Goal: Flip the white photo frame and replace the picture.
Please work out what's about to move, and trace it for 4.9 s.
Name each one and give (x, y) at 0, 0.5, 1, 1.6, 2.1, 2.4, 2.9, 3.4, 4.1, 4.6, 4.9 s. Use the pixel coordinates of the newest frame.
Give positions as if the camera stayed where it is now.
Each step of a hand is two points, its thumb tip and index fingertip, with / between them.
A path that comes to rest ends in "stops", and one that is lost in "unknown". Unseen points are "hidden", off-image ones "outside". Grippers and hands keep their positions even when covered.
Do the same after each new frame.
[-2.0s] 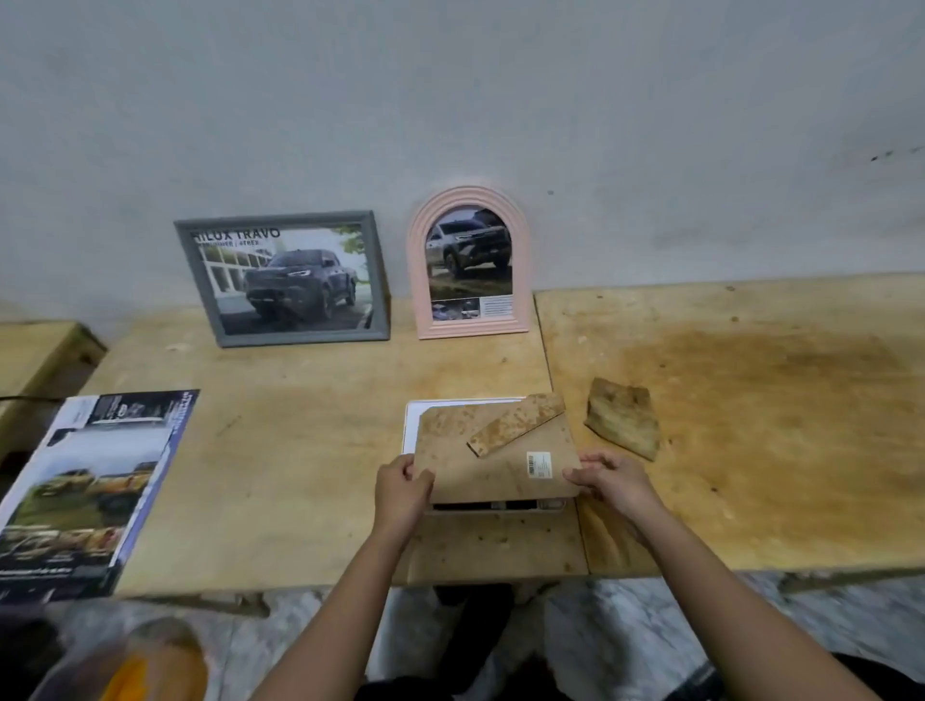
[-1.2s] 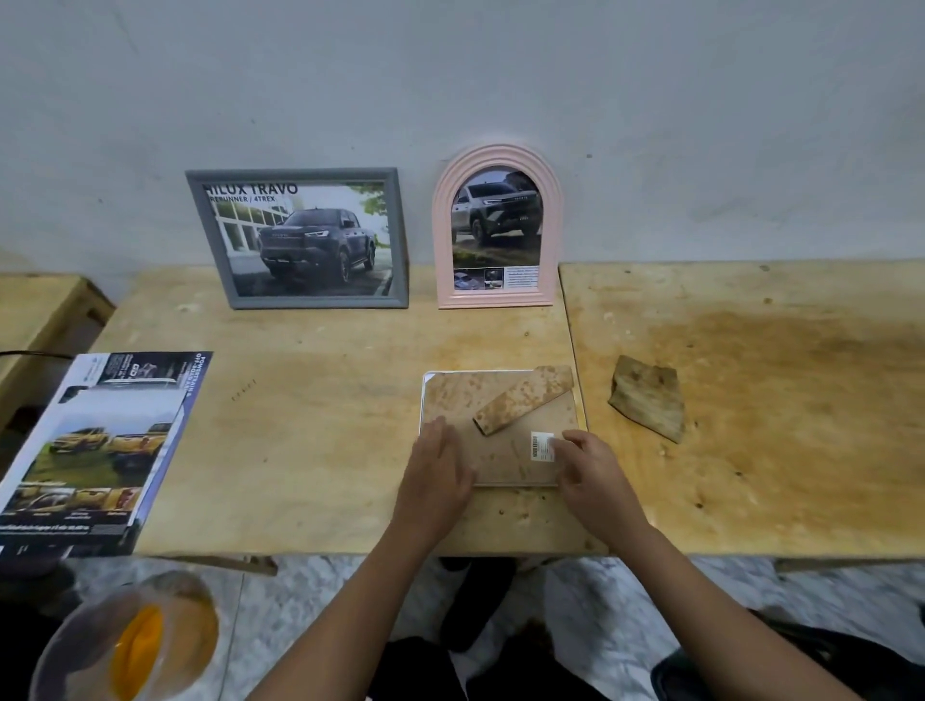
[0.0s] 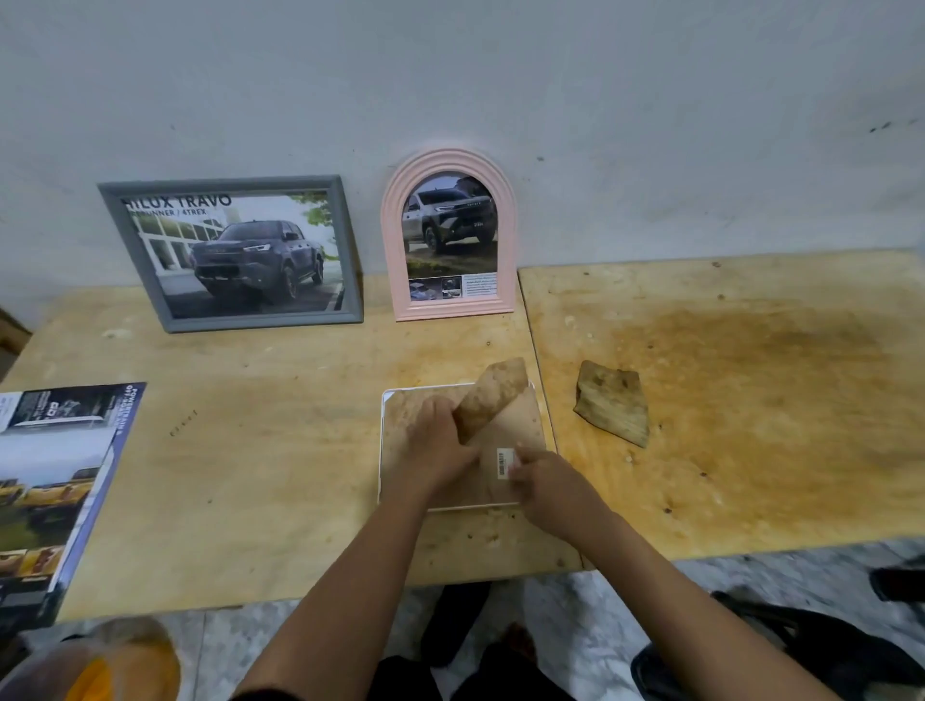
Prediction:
white photo frame: (462, 445) (462, 445) (462, 445) (462, 445) (462, 445) (462, 445) (445, 455) (446, 469) (478, 399) (476, 426) (477, 425)
brown backing board with stand: (462, 445) (448, 457) (445, 454) (446, 456) (444, 455) (446, 454) (447, 456) (447, 469) hidden hidden hidden
left hand: (480, 445)/(455, 421) (458, 438)/(439, 414) (460, 443)/(435, 407) (464, 445)/(431, 404) (455, 455)/(422, 398) (455, 455)/(423, 403) (363, 468)/(352, 431) (364, 491)/(372, 486) (390, 416)/(384, 395) (387, 478)/(395, 457) (399, 483)/(403, 460)
right hand: (520, 486)/(504, 463) (480, 460)/(489, 409) (468, 451)/(483, 414) (475, 488)/(487, 431) (489, 523)/(488, 500) (487, 511)/(487, 495) (519, 469)/(527, 436) (509, 458)/(515, 452) (565, 414)/(563, 390) (555, 433)/(556, 422) (569, 430)/(561, 408)

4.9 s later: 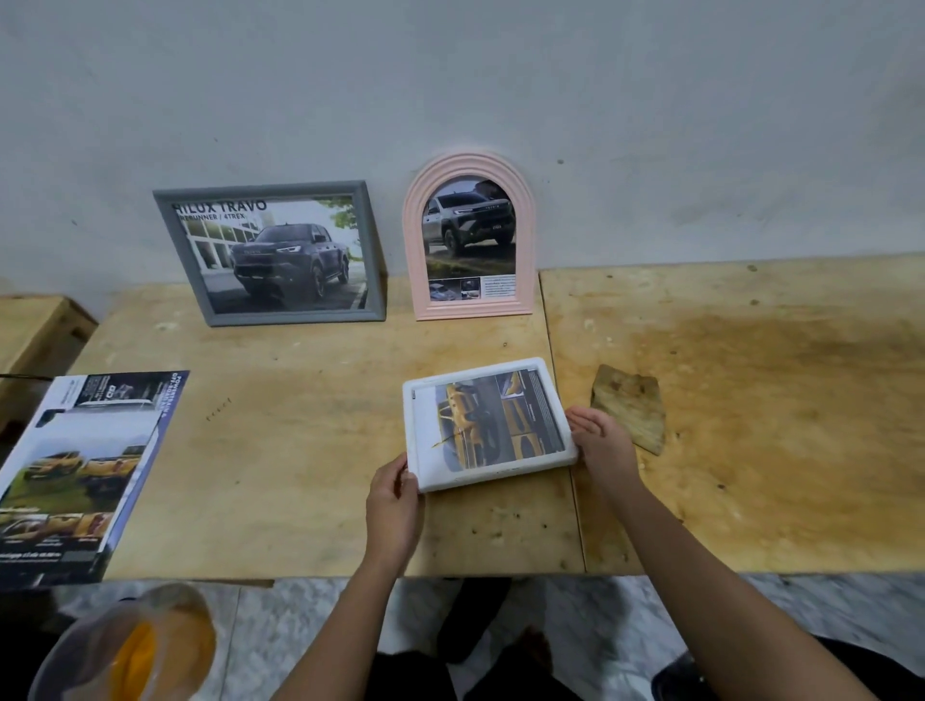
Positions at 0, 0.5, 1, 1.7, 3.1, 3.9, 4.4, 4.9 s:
brown wiping cloth: (630, 405) (619, 403) (572, 405) (520, 362) (422, 442) (431, 455) (431, 449) (433, 423)
left hand: (408, 475)/(414, 453) (408, 482)/(409, 461) (430, 486)/(408, 457) (430, 484)/(408, 463) (431, 495)/(419, 480) (391, 411)/(398, 412) (409, 383)/(416, 374) (413, 391)/(403, 394)
right hand: (579, 433)/(572, 410) (623, 425)/(623, 428) (598, 387)/(572, 385) (492, 371)/(506, 357) (408, 467)/(404, 448) (401, 481)/(408, 450) (405, 477)/(410, 440) (408, 435)/(416, 392)

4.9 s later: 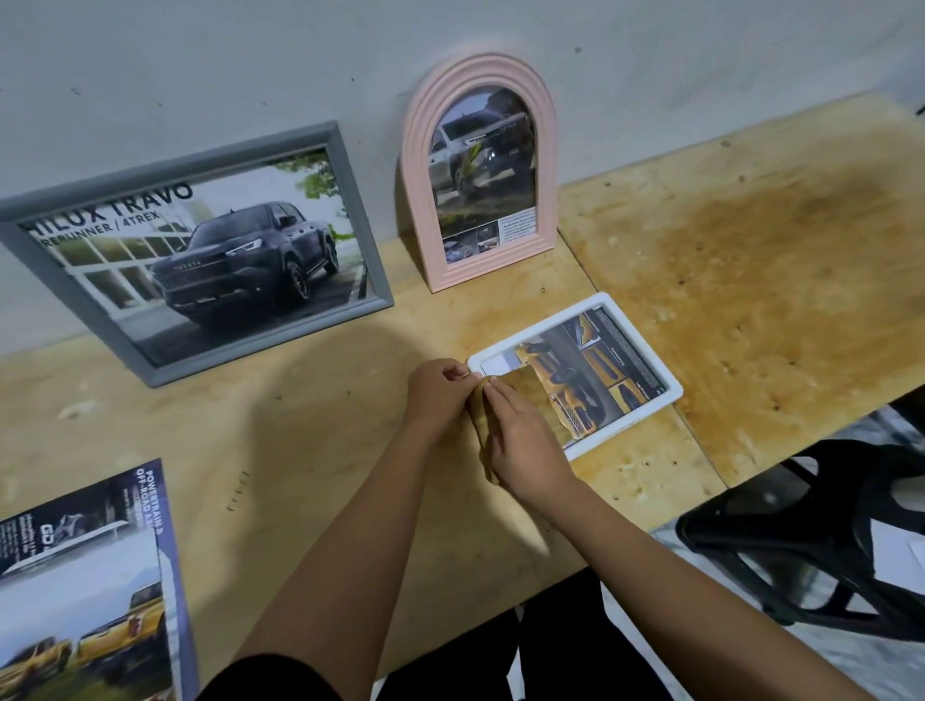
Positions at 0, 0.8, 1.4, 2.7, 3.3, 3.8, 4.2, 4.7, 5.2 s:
white photo frame: (572, 380) (576, 378) (586, 376) (597, 380) (585, 378) stops
brown wiping cloth: (517, 403) (563, 449) (571, 450) (674, 375) (642, 365) (599, 311) (588, 309) (524, 335) (479, 398)
left hand: (479, 377)/(473, 384) (473, 374)/(470, 368) (499, 419)/(485, 415) (516, 431)/(496, 410) (510, 440)/(482, 417) (516, 445)/(489, 424) (517, 440)/(489, 422) stops
right hand: (502, 428)/(487, 377) (568, 475)/(542, 463) (584, 460)/(557, 461) (683, 378)/(682, 331) (656, 366)/(638, 349) (616, 305)/(599, 294) (603, 304)/(579, 294) (515, 343)/(497, 345) (489, 388)/(464, 391)

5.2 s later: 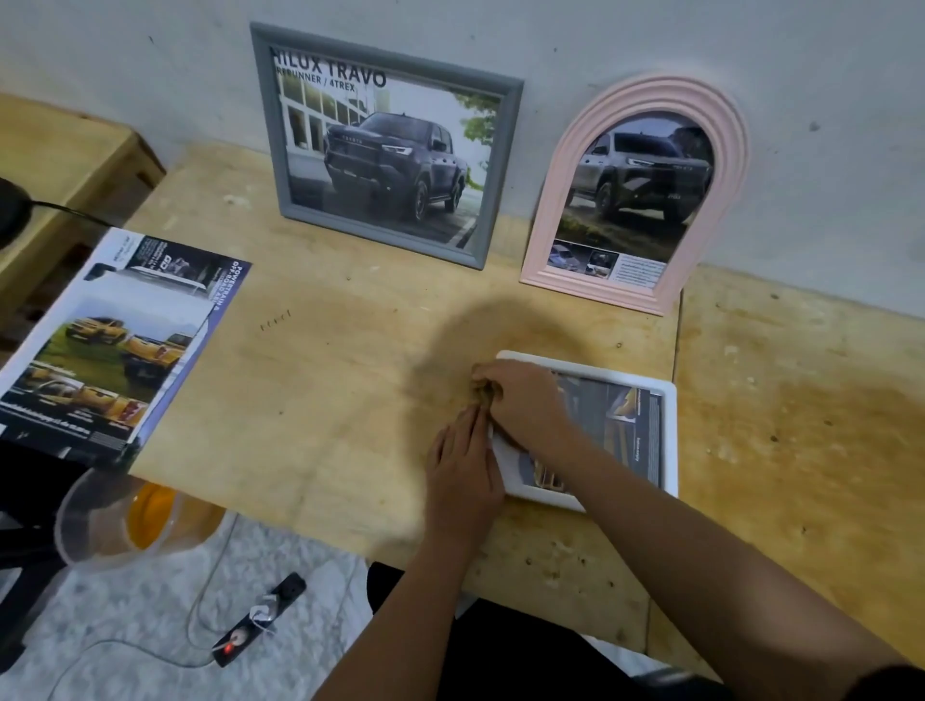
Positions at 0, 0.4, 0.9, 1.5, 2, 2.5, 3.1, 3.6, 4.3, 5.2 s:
brown wiping cloth: (484, 387) (653, 363) (656, 442) (623, 433) (590, 421) (511, 424) (570, 468) (572, 406) (594, 473) (484, 398)
right hand: (496, 385)/(477, 373) (683, 328)/(671, 310) (678, 459)/(653, 437) (633, 444)/(645, 392) (597, 443)/(598, 402) (539, 449)/(508, 416) (615, 491)/(565, 477) (605, 428)/(576, 393) (653, 473)/(597, 476) (516, 415)/(487, 396)

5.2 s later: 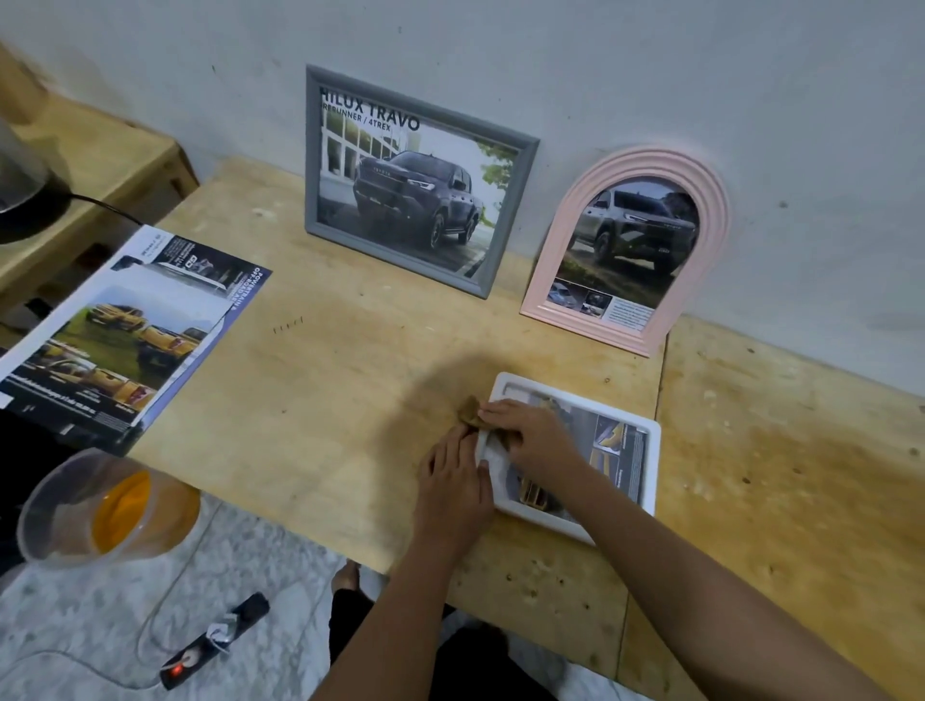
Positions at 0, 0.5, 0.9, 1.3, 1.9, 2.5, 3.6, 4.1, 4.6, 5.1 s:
white photo frame: (568, 458) (566, 463) (567, 462) (565, 460) (611, 433) (679, 414) (643, 397) (637, 394) (685, 395) (727, 353)
brown wiping cloth: (478, 416) (631, 387) (674, 454) (676, 459) (684, 479) (826, 289) (774, 458) (751, 485) (734, 549) (734, 549)
left hand: (483, 462)/(475, 439) (482, 462)/(472, 422) (489, 462)/(464, 431) (479, 472)/(468, 440) (524, 382)/(539, 390) (636, 279)/(636, 304) (573, 247)/(591, 274) (553, 270)/(560, 299) (620, 225)/(621, 264) (666, 209)/(695, 232)
right hand: (508, 435)/(481, 415) (659, 412)/(642, 376) (697, 502)/(711, 458) (659, 518)/(667, 462) (699, 526)/(722, 474) (873, 346)/(908, 287) (834, 500)/(827, 473) (772, 488)/(771, 470) (816, 382)/(724, 377) (828, 352)/(761, 358)

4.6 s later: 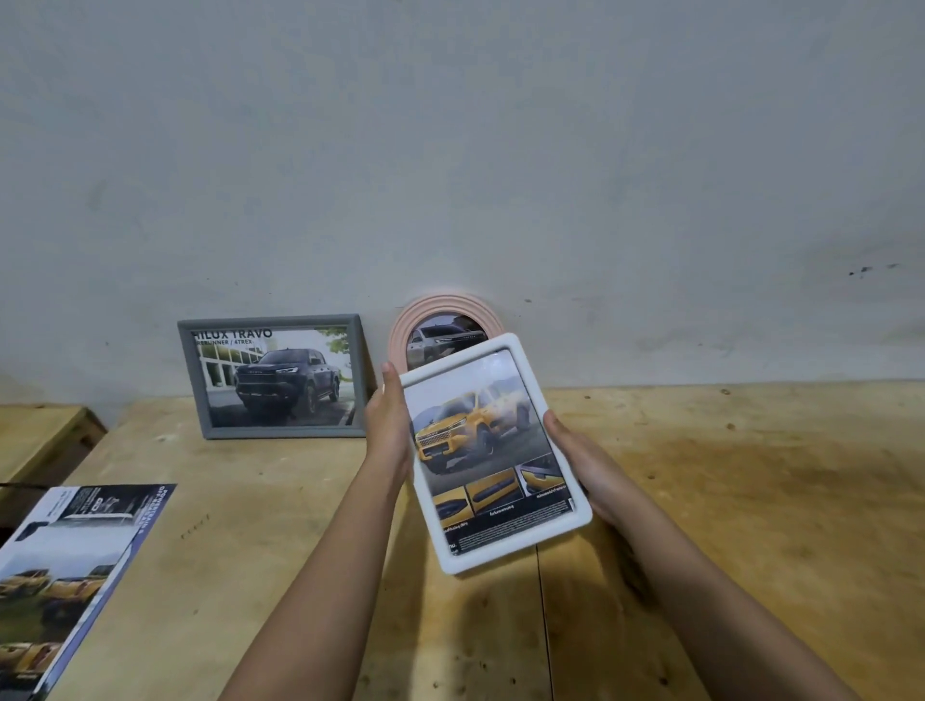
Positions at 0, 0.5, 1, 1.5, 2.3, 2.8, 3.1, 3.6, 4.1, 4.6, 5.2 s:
white photo frame: (487, 452) (512, 411) (549, 416) (595, 401) (608, 388) (604, 389) stops
brown wiping cloth: (633, 574) (633, 574) (633, 574) (633, 574) (633, 574) (633, 574) (633, 574) (633, 574) (590, 538) (460, 580) (411, 642)
left hand: (388, 359)/(414, 379) (423, 337)/(458, 342) (497, 320)/(504, 347) (560, 312)/(569, 340) (566, 323)/(573, 346) (553, 358)/(563, 361) (555, 365)/(563, 363) (483, 496)/(473, 474) (402, 581)/(377, 544) (363, 616)/(357, 571) (370, 633)/(387, 603)
right hand: (540, 410)/(516, 428) (564, 386)/(540, 405) (583, 406)/(591, 402) (614, 397)/(610, 396) (628, 377)/(624, 382) (664, 399)/(652, 393) (654, 413)/(645, 409) (625, 497)/(637, 494) (592, 548)/(584, 535) (467, 604)/(453, 579) (398, 633)/(398, 627)

